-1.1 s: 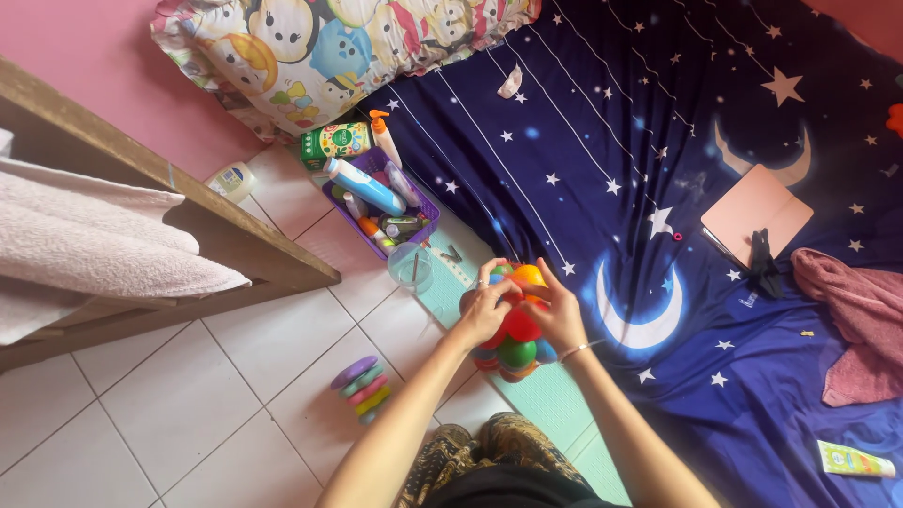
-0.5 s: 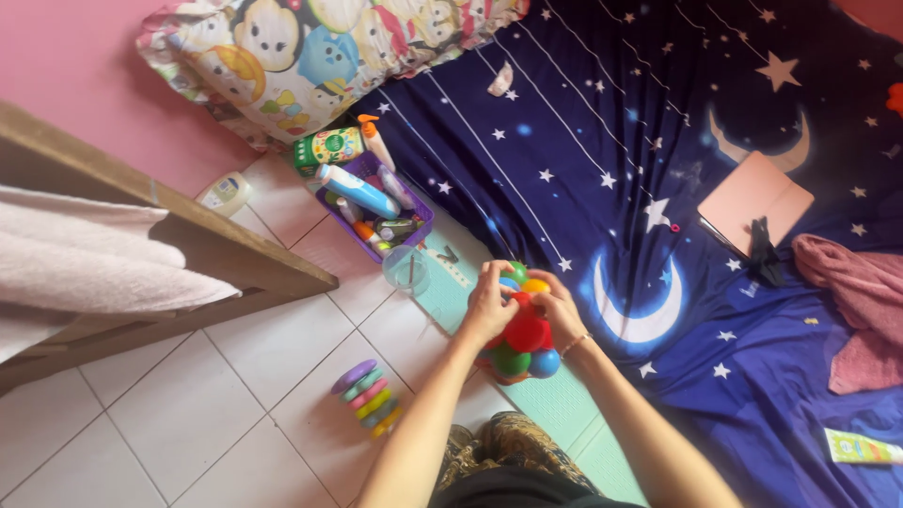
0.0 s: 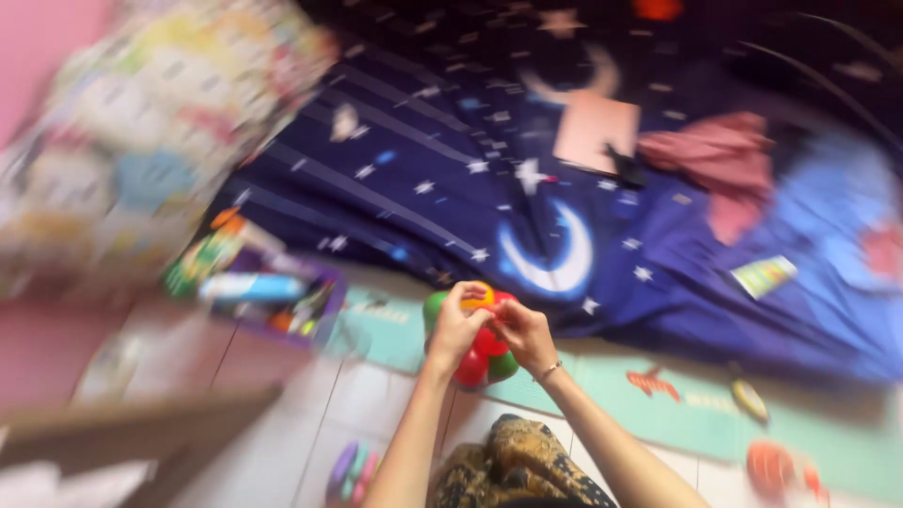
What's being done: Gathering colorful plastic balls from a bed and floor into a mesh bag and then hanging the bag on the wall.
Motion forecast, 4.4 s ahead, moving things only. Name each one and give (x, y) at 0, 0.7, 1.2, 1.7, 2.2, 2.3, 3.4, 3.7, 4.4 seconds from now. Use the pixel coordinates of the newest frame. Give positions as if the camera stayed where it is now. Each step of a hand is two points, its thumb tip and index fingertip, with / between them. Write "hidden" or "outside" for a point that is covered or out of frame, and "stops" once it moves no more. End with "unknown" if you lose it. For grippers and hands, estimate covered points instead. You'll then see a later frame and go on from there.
mesh bag of colorful plastic balls: (474, 340) outside hidden hidden hidden hidden hidden hidden hidden
left hand: (489, 312)/(483, 291) outside unknown
right hand: (492, 320)/(490, 312) outside unknown

